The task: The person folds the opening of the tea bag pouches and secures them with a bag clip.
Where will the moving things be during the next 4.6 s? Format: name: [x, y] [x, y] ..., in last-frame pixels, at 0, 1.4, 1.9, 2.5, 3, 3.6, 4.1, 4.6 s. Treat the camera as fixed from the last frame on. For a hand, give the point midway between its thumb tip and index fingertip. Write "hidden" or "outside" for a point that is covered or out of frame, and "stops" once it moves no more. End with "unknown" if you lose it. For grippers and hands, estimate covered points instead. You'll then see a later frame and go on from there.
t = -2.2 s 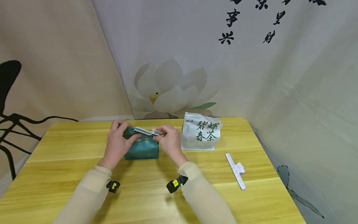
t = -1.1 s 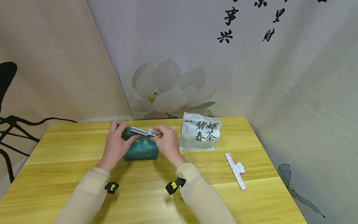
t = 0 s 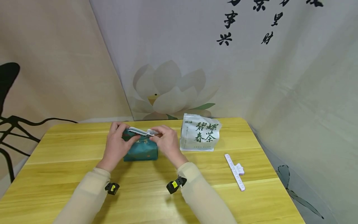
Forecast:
white tea pouch with green characters: [200, 133] [200, 133] [200, 133] [200, 133] [200, 133] [200, 133] [207, 132] [209, 133]
left hand: [132, 133] [133, 132] [140, 132] [166, 130] [186, 126] [200, 126] [202, 121] [205, 120]
right hand: [147, 133] [163, 136] [176, 135] [193, 129] [208, 126] [217, 127] [214, 124] [213, 126]

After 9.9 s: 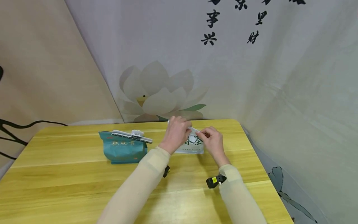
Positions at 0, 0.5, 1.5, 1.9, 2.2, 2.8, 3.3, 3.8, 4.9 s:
right hand: [195, 134] [197, 133] [198, 134] [202, 135] [202, 137] [206, 143] [210, 148] [214, 155] [221, 164]

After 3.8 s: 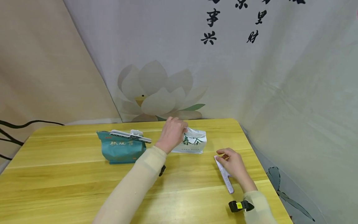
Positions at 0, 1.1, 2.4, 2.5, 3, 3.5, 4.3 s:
lavender bag clip: [224, 174] [224, 174] [222, 172] [222, 172] [223, 172] [221, 166] [219, 157]
right hand: [213, 154] [221, 164] [224, 170] [223, 170] [223, 168] [222, 163] [219, 155]

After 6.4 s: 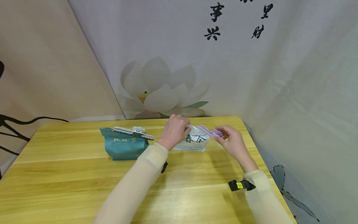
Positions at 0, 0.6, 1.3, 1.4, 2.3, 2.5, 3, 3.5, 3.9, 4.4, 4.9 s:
lavender bag clip: [213, 134] [211, 130] [211, 130] [211, 129] [212, 130] [209, 131] [209, 130] [210, 130] [209, 130] [208, 130] [206, 129]
right hand: [212, 133] [209, 131] [210, 129] [210, 129] [212, 130] [209, 130] [208, 130] [209, 130] [209, 130] [207, 130] [206, 129]

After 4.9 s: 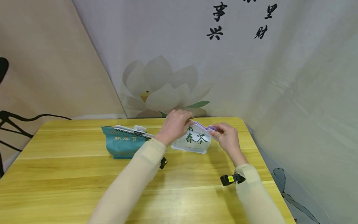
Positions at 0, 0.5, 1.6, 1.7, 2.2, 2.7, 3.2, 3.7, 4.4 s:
white tea pouch with green characters: [192, 137] [192, 136] [187, 131] stops
lavender bag clip: [208, 129] [206, 129] [202, 124] [202, 123] [201, 124] [201, 124] [200, 123] stops
left hand: [190, 122] [188, 120] [184, 114] stops
right hand: [207, 129] [207, 129] [202, 123] [202, 123] [202, 123] [202, 123] [201, 122] stops

